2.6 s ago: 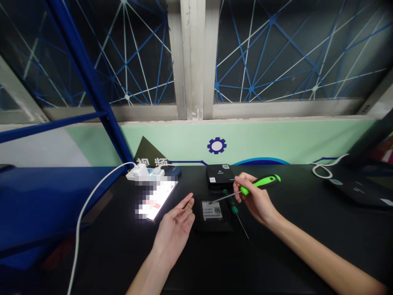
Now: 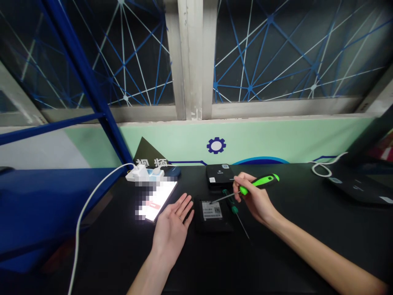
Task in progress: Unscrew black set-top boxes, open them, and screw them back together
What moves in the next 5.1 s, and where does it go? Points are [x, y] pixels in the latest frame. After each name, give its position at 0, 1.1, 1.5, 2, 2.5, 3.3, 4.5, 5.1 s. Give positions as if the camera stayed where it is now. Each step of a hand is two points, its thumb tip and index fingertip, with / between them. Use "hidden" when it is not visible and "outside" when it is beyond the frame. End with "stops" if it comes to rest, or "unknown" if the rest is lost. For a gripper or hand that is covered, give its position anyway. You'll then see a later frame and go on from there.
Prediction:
large lime-green and black screwdriver: [245, 190] [248, 182] [257, 181] [253, 192] [251, 207] [249, 209] stops
small dark-green screwdriver: [235, 210] [235, 210] [235, 210] [235, 210] [235, 210] [235, 210] [238, 181] [234, 176]
left hand: [181, 203]/[185, 194] [208, 216]/[204, 200] [209, 224]/[203, 201] [207, 227]/[200, 199] [207, 228]/[199, 199] [207, 228]/[200, 199] [198, 215]/[201, 203] [211, 224]/[207, 204]
right hand: [236, 177]/[241, 189] [252, 169]/[246, 179] [261, 166]/[257, 180] [239, 174]/[244, 176] [236, 194]/[245, 196] [232, 188]/[238, 189] [237, 171]/[240, 176] [235, 172]/[234, 168]

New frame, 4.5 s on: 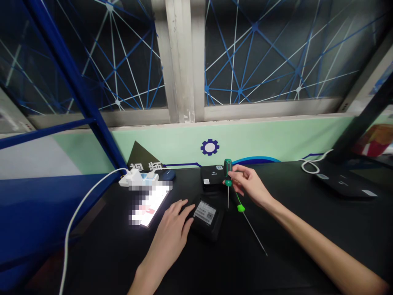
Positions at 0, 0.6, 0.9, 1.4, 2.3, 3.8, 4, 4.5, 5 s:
small dark-green screwdriver: [228, 182] [225, 177] [225, 178] [225, 181] [222, 184] [217, 179] stops
black set-top box shell: [206, 225] [212, 225] [212, 226] [211, 228] hidden [209, 231] [209, 232] [208, 231] [206, 233]
left hand: [192, 218]/[195, 206] [205, 226]/[201, 207] [202, 230]/[202, 209] [205, 241]/[202, 207] unknown
right hand: [228, 172]/[232, 177] [226, 174]/[226, 169] [226, 174]/[228, 171] [225, 176]/[229, 173] [222, 180]/[221, 172] [216, 173]/[220, 173] [214, 175]/[215, 175] stops

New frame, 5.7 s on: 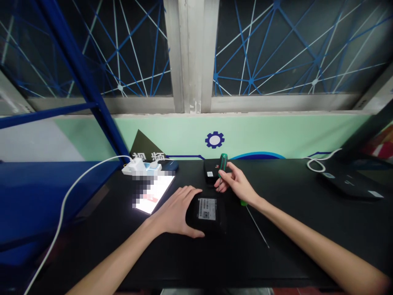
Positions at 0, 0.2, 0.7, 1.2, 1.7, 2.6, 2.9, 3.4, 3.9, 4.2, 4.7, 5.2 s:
small dark-green screwdriver: [222, 173] [225, 170] [234, 193] [234, 205] [231, 207] hidden hidden [232, 210] stops
black set-top box cover with white label: [207, 213] [207, 213] [208, 213] [208, 213] [208, 213] [209, 212] [212, 205] [216, 176] [216, 168] stops
green circuit board: hidden hidden hidden hidden hidden hidden [199, 217] [199, 217] [199, 217] [199, 217] [199, 217] [207, 206]
left hand: [203, 238]/[205, 194] [205, 239]/[205, 195] [193, 194]/[197, 191] [192, 188]/[187, 196] [188, 193]/[184, 202] [187, 196]/[184, 202] [186, 195]/[184, 202] [191, 195]/[186, 207] [192, 196]/[187, 208] [191, 194]/[186, 207] [189, 194]/[184, 207] [188, 195]/[184, 203]
right hand: [219, 172]/[218, 170] [223, 166]/[225, 168] [229, 191]/[222, 173] [229, 199]/[224, 189] [224, 196]/[222, 186] [216, 232]/[210, 202] [220, 222]/[220, 198] [220, 188]/[231, 179] [216, 176]/[229, 170] [217, 176]/[227, 172] [219, 198]/[221, 200] [220, 202]/[219, 200]

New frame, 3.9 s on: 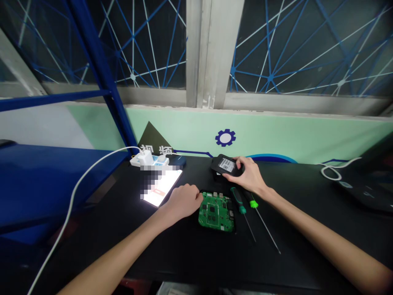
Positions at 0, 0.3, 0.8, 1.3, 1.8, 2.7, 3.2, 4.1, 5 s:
green circuit board: [216, 212] [216, 212] [216, 212] [222, 205] [221, 206] [235, 191] [260, 170] [240, 188] [219, 205]
left hand: [201, 192]/[194, 204] [200, 190]/[194, 203] [197, 190]/[192, 203] [196, 191]/[192, 198] [192, 190]/[188, 198] [192, 192]/[188, 200] [198, 194]/[192, 204] [199, 196]/[194, 204] [197, 198]/[192, 206]
right hand: [226, 174]/[241, 169] [227, 175]/[239, 171] [229, 197]/[231, 200] [230, 201]/[228, 199] [225, 202]/[225, 196] [232, 191]/[233, 191] [246, 175]/[247, 178] [234, 190]/[235, 190] [229, 201]/[227, 199]

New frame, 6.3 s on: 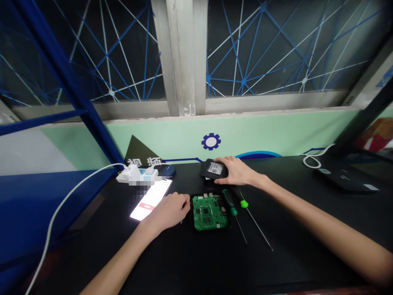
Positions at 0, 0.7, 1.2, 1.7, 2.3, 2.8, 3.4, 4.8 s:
black set-top box cover with white label: [215, 170] [216, 199] [209, 210] [207, 212] [207, 213] [206, 210] [207, 211] [204, 215]
right hand: [216, 181]/[214, 161] [226, 214]/[220, 189] [221, 232]/[218, 207] [218, 231]/[206, 200] [214, 227]/[201, 200] [211, 222]/[196, 206] [212, 224]/[197, 208] [233, 190]/[239, 187]

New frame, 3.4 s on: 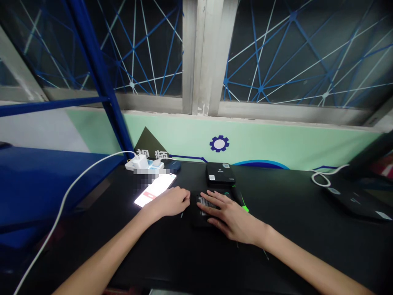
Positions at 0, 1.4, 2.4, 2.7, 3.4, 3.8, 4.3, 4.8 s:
large lime-green and black screwdriver: [246, 210] [244, 211] [229, 194] [223, 197] [210, 202] [207, 203] [202, 204] [206, 199]
left hand: [188, 199]/[184, 207] [189, 193]/[183, 200] [189, 181]/[189, 187] [187, 185]/[179, 193] [186, 189]/[180, 196] stops
right hand: [211, 222]/[198, 206] [235, 195]/[242, 193] [240, 181]/[243, 177] [239, 186]/[243, 181] [227, 202]/[230, 191] [226, 205]/[225, 192] [221, 208]/[220, 197] [225, 199]/[224, 187]

